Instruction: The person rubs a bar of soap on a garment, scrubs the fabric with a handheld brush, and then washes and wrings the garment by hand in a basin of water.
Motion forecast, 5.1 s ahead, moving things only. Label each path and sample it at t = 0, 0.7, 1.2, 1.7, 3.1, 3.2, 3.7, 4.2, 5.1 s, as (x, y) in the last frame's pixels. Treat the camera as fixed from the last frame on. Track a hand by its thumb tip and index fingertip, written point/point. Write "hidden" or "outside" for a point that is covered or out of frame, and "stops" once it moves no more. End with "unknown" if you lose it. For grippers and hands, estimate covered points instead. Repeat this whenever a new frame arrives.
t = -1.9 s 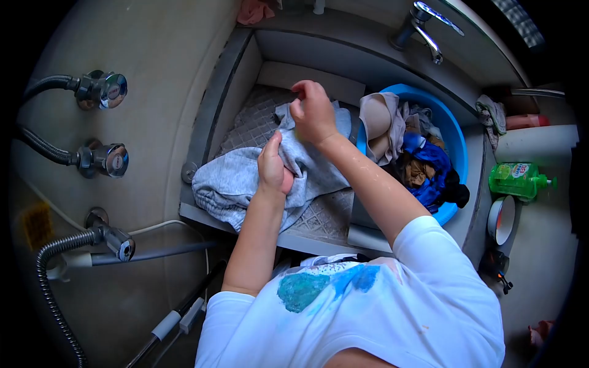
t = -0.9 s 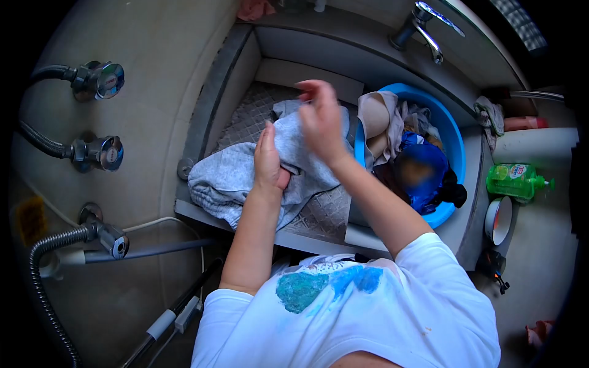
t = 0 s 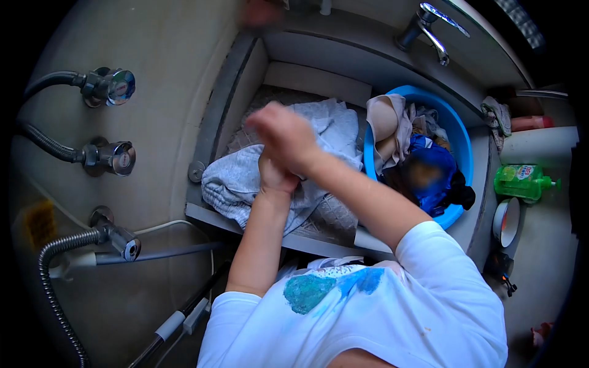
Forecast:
light grey shorts: (281, 167) (286, 164) (300, 164) (305, 162) (285, 167) (286, 166) (288, 159) (294, 159) (289, 162)
pale soap bar: hidden hidden hidden (450, 162) (446, 175) stops
left hand: (270, 136)/(288, 121) (266, 133)/(285, 119) (272, 126)/(301, 120) (282, 123)/(307, 125) (280, 126)/(301, 118) (279, 122)/(300, 115) (278, 135)/(296, 133) (281, 124)/(299, 120) (290, 130)/(310, 127)
right hand: (262, 134)/(254, 127) (256, 145)/(254, 142) (297, 107)/(301, 101) (443, 151)/(449, 147) (267, 128)/(284, 130) (271, 123)/(287, 124) (261, 170)/(262, 163) (250, 184)/(265, 173) (252, 199)/(265, 201)

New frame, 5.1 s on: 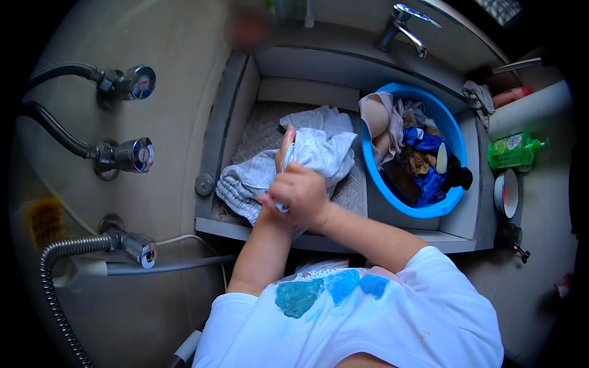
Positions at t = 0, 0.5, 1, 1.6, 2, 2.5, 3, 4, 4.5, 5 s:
light grey shorts: (296, 161) (252, 186) (282, 172) (285, 169) (285, 171) (293, 171) (296, 168) (295, 169) (296, 168) (286, 174)
left hand: (292, 134)/(310, 130) (287, 132)/(303, 132) (284, 123)/(304, 122) (275, 122)/(288, 130) (287, 123)/(304, 120) (283, 121)/(307, 117) (295, 119)/(300, 126) (302, 120)/(304, 129) (298, 118)/(303, 128) (292, 124)/(308, 120)
right hand: (267, 198)/(280, 198) (270, 173)/(281, 174) (277, 119)/(289, 122) (269, 142)/(285, 142) (280, 119)/(295, 122) (315, 98)/(322, 108) (332, 116)/(327, 119) (327, 152)/(324, 150) (345, 133)/(340, 130) (288, 111)/(300, 117)

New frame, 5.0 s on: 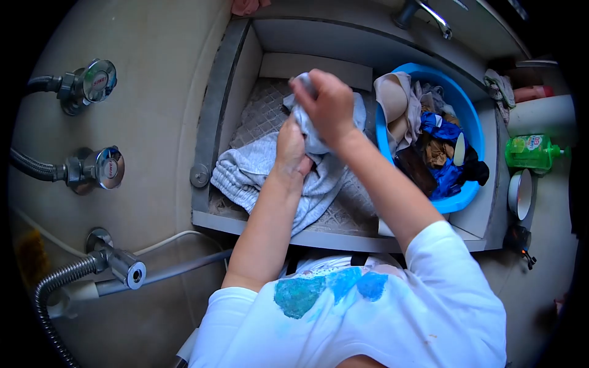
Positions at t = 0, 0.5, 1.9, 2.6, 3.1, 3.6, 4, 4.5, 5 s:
light grey shorts: (290, 161) (300, 145) (303, 172) (296, 146) (307, 163) (311, 158) (444, 166) (447, 134) (425, 129)
left hand: (298, 103)/(316, 99) (295, 111)/(312, 107) (329, 171)/(301, 122) (325, 115)/(299, 118) (319, 199)/(299, 136) (309, 143)/(288, 142) (463, 148)/(443, 142) (443, 156)/(448, 118) (410, 143)/(410, 125)
right hand: (293, 88)/(307, 96) (262, 163)/(263, 159) (323, 165)/(314, 143) (311, 93)/(321, 96) (323, 176)/(327, 143) (336, 125)/(343, 127) (480, 124)/(447, 118) (465, 131)/(470, 123) (449, 137)/(452, 129)

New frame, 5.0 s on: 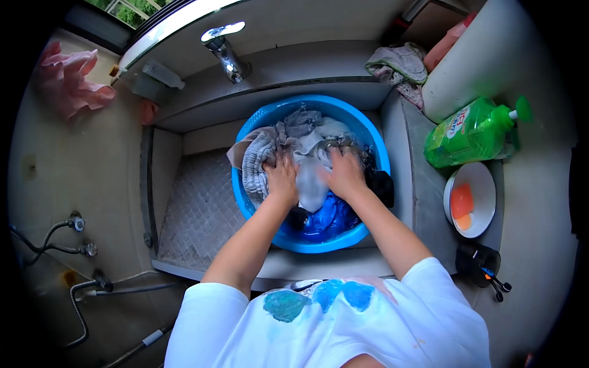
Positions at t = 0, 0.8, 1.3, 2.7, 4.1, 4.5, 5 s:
light grey shorts: (299, 166) (290, 169) (294, 161) (292, 164) (283, 213) (231, 207) (306, 174)
pale soap bar: hidden (328, 174) (351, 178) (458, 207) stops
left hand: (292, 184)/(294, 163) (299, 179)/(294, 158) (298, 191)/(296, 164) (278, 170)/(279, 154) (285, 216)/(268, 188) (179, 155)/(149, 146) (289, 182)/(278, 155)
right hand: (321, 168)/(332, 153) (314, 185)/(328, 170) (344, 190)/(349, 169) (307, 158)/(305, 139) (285, 238)/(262, 220) unknown

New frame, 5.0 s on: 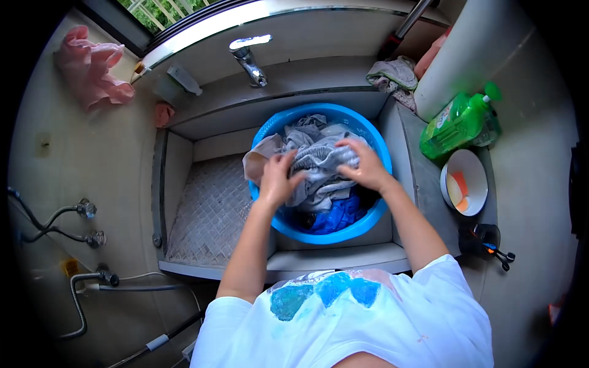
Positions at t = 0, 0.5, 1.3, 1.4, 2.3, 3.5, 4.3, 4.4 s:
light grey shorts: (320, 167) (316, 170) (316, 171) (315, 172) (317, 165) (289, 157) (315, 175) (315, 179)
left hand: (304, 177)/(294, 153) (302, 179)/(291, 172) (289, 203)/(289, 180) (283, 201)/(283, 179) (310, 191)/(297, 162) (258, 174)/(247, 151) (302, 175)/(294, 165) (302, 176)/(296, 165)
right hand: (342, 168)/(340, 149) (319, 171)/(313, 150) (333, 165)/(333, 146) (333, 154)/(333, 132) (327, 176)/(331, 151) (308, 125)/(309, 96) (320, 163)/(323, 149) (319, 166)/(319, 161)

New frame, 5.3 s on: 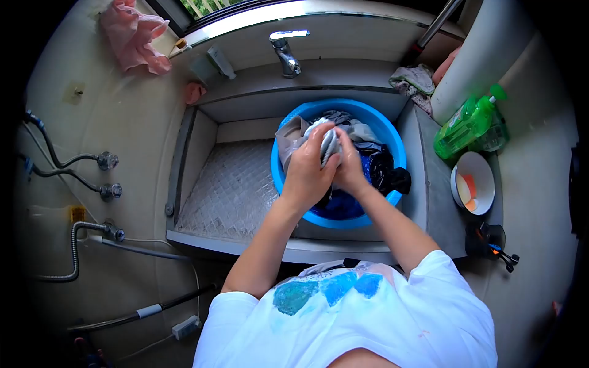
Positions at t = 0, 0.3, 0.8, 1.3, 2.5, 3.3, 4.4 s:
light grey shorts: (324, 145) (335, 127) (346, 93) (338, 155) (327, 131) (314, 155) (307, 153)
left hand: (337, 155)/(332, 124) (311, 168)/(267, 122) (331, 160)/(317, 138) (315, 165)/(313, 155) (318, 124)/(320, 101) (295, 137)/(308, 127) (320, 177)/(315, 173)
right hand: (312, 166)/(328, 130) (333, 115)/(338, 91) (360, 84)/(359, 62) (344, 155)/(339, 134) (334, 135)/(337, 96) (344, 151)/(340, 136) (331, 131)/(332, 130)

